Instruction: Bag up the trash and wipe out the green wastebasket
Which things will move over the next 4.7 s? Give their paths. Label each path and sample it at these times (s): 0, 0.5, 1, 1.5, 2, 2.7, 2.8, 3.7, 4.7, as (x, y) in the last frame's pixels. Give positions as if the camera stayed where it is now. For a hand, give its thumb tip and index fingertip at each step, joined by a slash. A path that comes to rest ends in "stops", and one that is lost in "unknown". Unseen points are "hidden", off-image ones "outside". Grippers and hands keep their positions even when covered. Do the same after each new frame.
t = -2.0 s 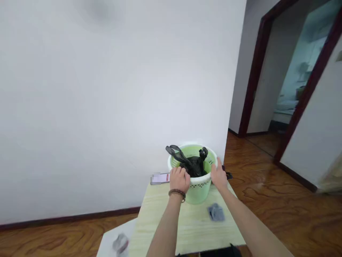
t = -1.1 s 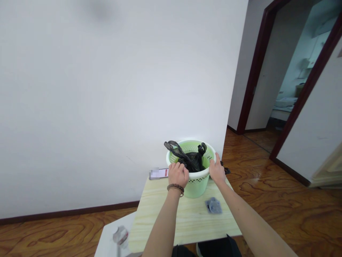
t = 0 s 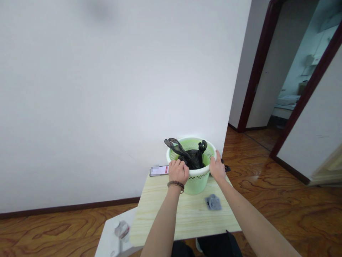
left hand: (186, 165)/(186, 169) (186, 165)/(185, 168) (185, 165)/(185, 168) (186, 162)/(184, 162) (188, 150)/(182, 146) (182, 142)/(182, 144) (185, 143)/(184, 145) (174, 138)/(178, 142) (179, 138)/(181, 141)
right hand: (213, 157)/(219, 152) (214, 157)/(219, 152) (213, 157)/(219, 152) (202, 156)/(208, 141) (200, 154)/(200, 151) (209, 140)/(207, 144) (204, 144)/(208, 142) (207, 153)/(204, 151) unknown

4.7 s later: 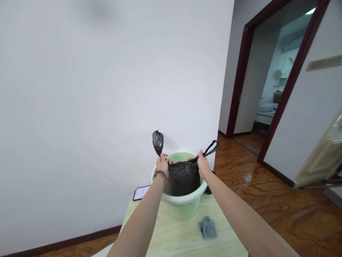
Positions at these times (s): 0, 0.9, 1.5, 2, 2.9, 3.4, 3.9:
filled black trash bag: (182, 178) (181, 163) (178, 166) (172, 170) (172, 177) (172, 189) (176, 195)
left hand: (163, 153)/(167, 155) (155, 130)/(161, 132) (161, 131)/(158, 135) (149, 139)/(150, 146) (155, 152)/(158, 158) (161, 168)/(162, 174) (169, 179)/(166, 179)

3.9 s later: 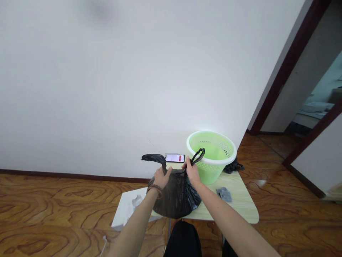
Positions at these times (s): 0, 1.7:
left hand: (171, 169)/(168, 166) (160, 161)/(161, 167)

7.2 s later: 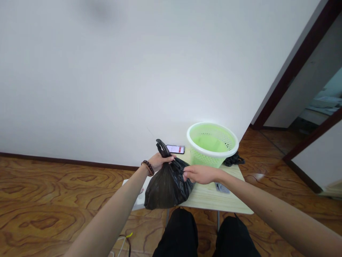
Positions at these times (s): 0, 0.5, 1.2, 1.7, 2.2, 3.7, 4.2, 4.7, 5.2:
filled black trash bag: (169, 186) (171, 184) (175, 181) (170, 183) (169, 183) (171, 185) stops
left hand: (174, 159)/(175, 158) (169, 158)/(176, 158) (170, 159)/(170, 158) (170, 156)/(169, 157) (165, 158)/(163, 158) (162, 160)/(162, 163) (161, 164)/(162, 164) (160, 167)/(163, 167) (162, 161)/(162, 167)
right hand: (187, 176)/(187, 183) (187, 166)/(186, 169) (175, 159)/(172, 156) (175, 157)/(175, 157) (178, 158)/(178, 163) (185, 157)/(185, 165) (182, 166)/(182, 164) (181, 164)/(177, 165) (180, 160)/(180, 167)

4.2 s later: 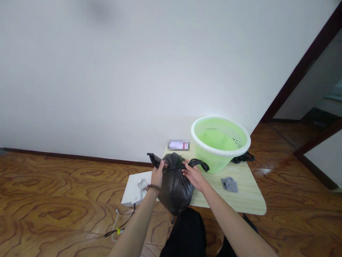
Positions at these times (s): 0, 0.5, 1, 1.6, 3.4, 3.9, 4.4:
right hand: (187, 165)/(187, 163) (186, 163)/(182, 164) (185, 158)/(185, 165) (183, 155)/(182, 162) (181, 155)/(181, 163) (175, 149)/(174, 155) (179, 174)/(178, 156)

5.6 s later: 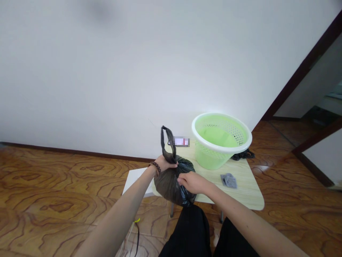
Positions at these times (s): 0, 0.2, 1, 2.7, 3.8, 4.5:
filled black trash bag: (173, 183) (176, 184) (172, 171) (172, 185) stops
left hand: (176, 165)/(176, 163) (174, 161)/(173, 159) (171, 161)/(174, 160) (172, 168)/(172, 167) (169, 167)/(169, 166) (168, 163)/(169, 166)
right hand: (180, 179)/(182, 185) (187, 166)/(184, 166) unknown

